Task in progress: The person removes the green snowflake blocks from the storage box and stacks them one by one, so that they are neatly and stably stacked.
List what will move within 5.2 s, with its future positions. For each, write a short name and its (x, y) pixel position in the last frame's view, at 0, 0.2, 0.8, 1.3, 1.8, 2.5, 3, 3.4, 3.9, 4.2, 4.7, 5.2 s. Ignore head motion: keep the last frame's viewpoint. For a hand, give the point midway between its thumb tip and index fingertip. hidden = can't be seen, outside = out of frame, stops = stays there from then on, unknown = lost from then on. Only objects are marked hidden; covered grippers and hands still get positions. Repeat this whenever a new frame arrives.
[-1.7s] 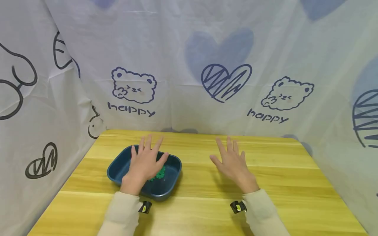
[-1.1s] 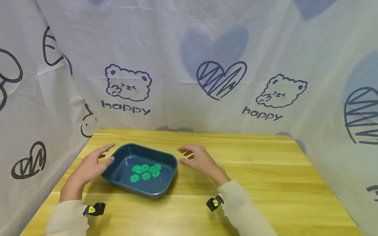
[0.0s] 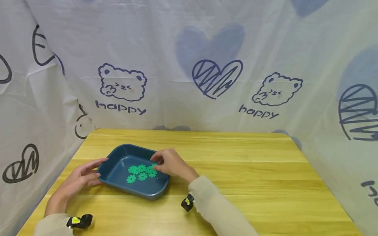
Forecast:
green snowflake block: (149, 170) (149, 170) (149, 169) (148, 171) (148, 171) (159, 161) (196, 163) (209, 166) (216, 171) (217, 175) (216, 179) (216, 182)
right hand: (153, 163) (151, 164) (147, 167) (148, 167) (148, 167) (159, 159) (193, 161) (205, 164) (212, 169) (213, 173) (213, 176) (212, 179)

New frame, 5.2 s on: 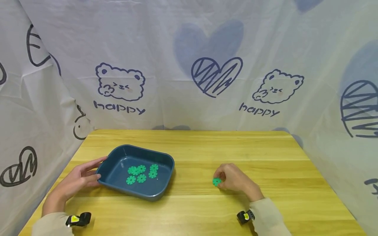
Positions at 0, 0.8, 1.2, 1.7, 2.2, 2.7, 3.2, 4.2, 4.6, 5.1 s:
right hand: (213, 179) (213, 179) (210, 175) (187, 168) (161, 167) (152, 171) stops

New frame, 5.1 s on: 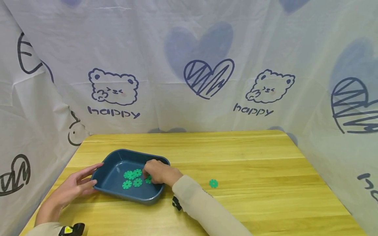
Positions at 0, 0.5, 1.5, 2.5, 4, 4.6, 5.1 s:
green snowflake block: (149, 180) (149, 180) (153, 171) (183, 165) (205, 172) (210, 176) (213, 179)
right hand: (149, 177) (148, 178) (152, 169) (180, 164) (202, 170) (206, 174) (209, 176)

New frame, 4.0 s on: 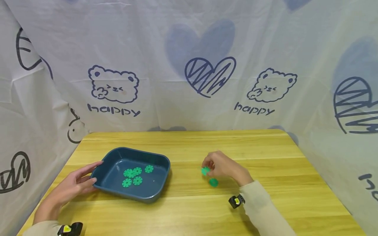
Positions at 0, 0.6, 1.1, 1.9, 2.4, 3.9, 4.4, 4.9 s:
green snowflake block: (206, 171) (210, 175) (213, 178) (214, 179) stops
right hand: (202, 169) (206, 173) (209, 176) (211, 177) stops

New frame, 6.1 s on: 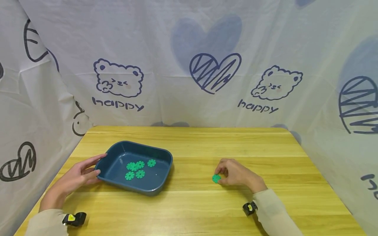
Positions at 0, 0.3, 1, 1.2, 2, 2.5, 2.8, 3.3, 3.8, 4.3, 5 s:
right hand: (214, 176) (214, 177) (213, 177) (213, 177) (213, 178) (212, 179) (212, 179) (212, 179) (206, 168) (177, 164) (150, 169)

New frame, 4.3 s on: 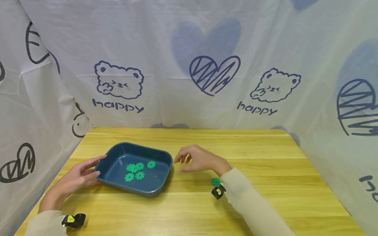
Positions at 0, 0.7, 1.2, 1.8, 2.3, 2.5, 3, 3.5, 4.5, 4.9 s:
green snowflake block: (139, 176) (139, 176) (140, 176) (143, 178) (143, 177) (143, 177) (143, 178) (148, 172) (194, 165) (205, 169)
right hand: (177, 165) (150, 170) (140, 175) (141, 176) (143, 175) (143, 175) (143, 175) (149, 171) (191, 164) (202, 168)

